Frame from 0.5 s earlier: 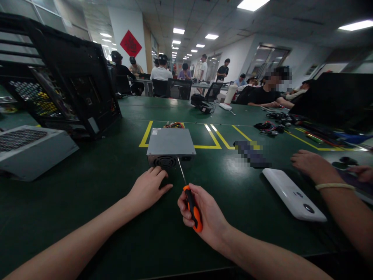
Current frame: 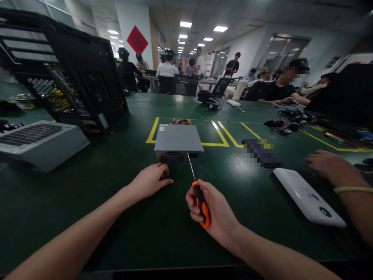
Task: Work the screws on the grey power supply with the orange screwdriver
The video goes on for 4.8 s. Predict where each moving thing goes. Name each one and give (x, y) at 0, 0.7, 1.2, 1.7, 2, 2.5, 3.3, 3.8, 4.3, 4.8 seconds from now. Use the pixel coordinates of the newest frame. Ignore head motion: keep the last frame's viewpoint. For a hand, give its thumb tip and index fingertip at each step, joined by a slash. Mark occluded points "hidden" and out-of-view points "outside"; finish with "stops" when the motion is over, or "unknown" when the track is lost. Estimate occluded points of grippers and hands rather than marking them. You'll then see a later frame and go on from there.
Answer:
orange and black screwdriver: (199, 198) (195, 202) (193, 207) (192, 207) (192, 207) (192, 207) (192, 206) (207, 198) stops
small screw: hidden (175, 167) (172, 160) (171, 162) (171, 161) (172, 161) (173, 161) (202, 157) stops
left hand: (173, 180)/(168, 177) (175, 169)/(173, 170) (171, 159)/(168, 155) (171, 161)/(172, 154) (170, 162)/(171, 157) (171, 163)/(171, 158) (173, 162)/(175, 152) (169, 164)/(177, 159) (169, 165)/(177, 159) (185, 165)/(190, 164)
right hand: (198, 179)/(192, 193) (192, 184)/(188, 200) (188, 188)/(183, 208) (186, 188)/(182, 209) (186, 188)/(182, 209) (186, 189)/(182, 209) (188, 188)/(184, 206) (206, 181)/(202, 192) stops

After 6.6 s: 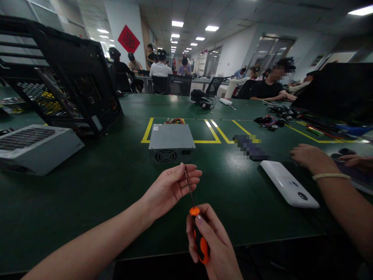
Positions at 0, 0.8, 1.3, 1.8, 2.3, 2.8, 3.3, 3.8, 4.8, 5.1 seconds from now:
orange and black screwdriver: (197, 224) (206, 193) (203, 188) (201, 187) (199, 188) (194, 190) (195, 191) (198, 188) (209, 182) (205, 181)
small screw: (185, 166) (196, 156) (193, 154) (192, 153) (190, 153) (188, 156) (187, 155) (187, 154) hidden hidden
left hand: (184, 165)/(193, 168) (174, 160)/(181, 151) (171, 158)/(177, 147) (171, 158)/(176, 147) (169, 157)/(176, 148) (165, 155)/(170, 149) (167, 158)/(172, 149) (167, 158)/(172, 148) (179, 168)/(184, 158) (180, 170)/(184, 158)
right hand: (195, 213)/(192, 217) (204, 181)/(199, 183) (201, 177)/(195, 179) (198, 178)/(196, 180) (199, 177)/(192, 179) (195, 180)/(188, 182) (194, 182)/(190, 182) (192, 187)/(195, 180) (210, 190)/(208, 180) (206, 193)/(203, 181)

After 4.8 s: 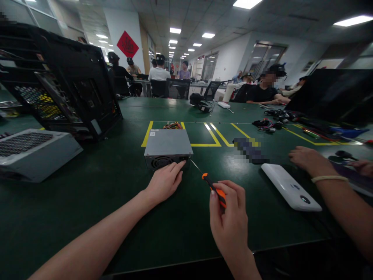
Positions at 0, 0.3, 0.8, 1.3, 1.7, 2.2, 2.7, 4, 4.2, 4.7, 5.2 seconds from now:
orange and black screwdriver: (213, 187) (210, 186) (208, 186) (204, 189) (206, 187) (208, 187) (209, 190) (207, 190) (207, 189) (208, 189) (203, 193)
left hand: (182, 173)/(186, 162) (183, 174)/(186, 162) (186, 176)/(188, 159) (185, 178)/(189, 168) (183, 177)/(188, 166) (183, 176)/(189, 167) (172, 165)/(176, 160) (174, 170)/(183, 162) stops
right hand: (215, 195)/(212, 185) (210, 198)/(208, 187) (208, 199)/(206, 188) (204, 199)/(204, 186) (208, 197)/(206, 185) (208, 200)/(205, 189) (207, 200)/(207, 188) (206, 200)/(207, 188) (208, 200)/(206, 188) (209, 199)/(207, 188) (202, 201)/(203, 188)

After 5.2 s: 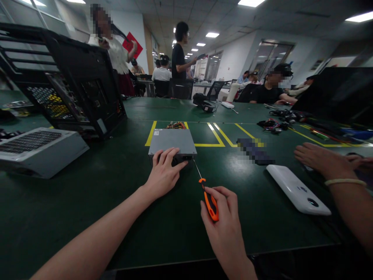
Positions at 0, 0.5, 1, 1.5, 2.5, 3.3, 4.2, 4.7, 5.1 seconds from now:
orange and black screwdriver: (207, 193) (211, 191) (210, 189) (213, 187) (211, 191) (204, 195) stops
right hand: (206, 201)/(206, 188) (210, 200)/(212, 187) (212, 198)/(211, 184) (214, 197)/(212, 186) (210, 199)/(212, 187) (206, 191)/(198, 189) (207, 190)/(202, 188) stops

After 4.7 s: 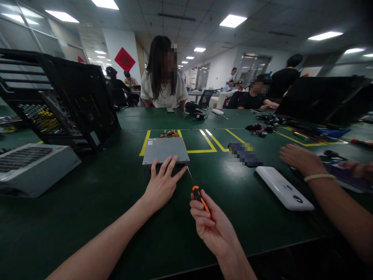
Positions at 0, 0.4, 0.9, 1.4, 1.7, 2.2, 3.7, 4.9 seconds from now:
orange and black screwdriver: (200, 198) (200, 199) (200, 199) (200, 209) (187, 209) (184, 206) (181, 207) (182, 207)
left hand: (175, 180)/(187, 167) (175, 180)/(187, 167) (176, 180)/(187, 167) (171, 178)/(177, 171) (168, 171)/(171, 161) (168, 172)/(171, 162) (179, 174)/(181, 181) (169, 170)/(171, 161)
right hand: (200, 194)/(196, 195) (201, 194)/(197, 194) (201, 194)/(199, 197) (200, 201)/(197, 202) (187, 202)/(186, 203) (183, 198)/(183, 198) (180, 196)/(176, 199) (181, 195)/(176, 197)

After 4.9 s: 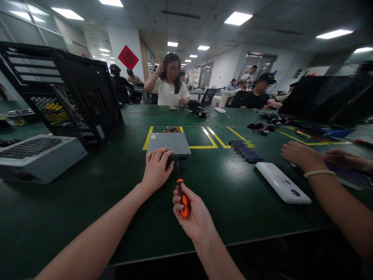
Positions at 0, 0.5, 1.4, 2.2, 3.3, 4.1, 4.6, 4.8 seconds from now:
orange and black screwdriver: (182, 194) (185, 192) (184, 193) (187, 192) (193, 186) (192, 187) stops
right hand: (182, 184)/(178, 185) (184, 182)/(177, 183) (183, 181)/(179, 184) (187, 183)/(187, 182) (195, 192)/(186, 185) (193, 190)/(186, 184) (192, 188)/(191, 180) (189, 189)/(186, 180)

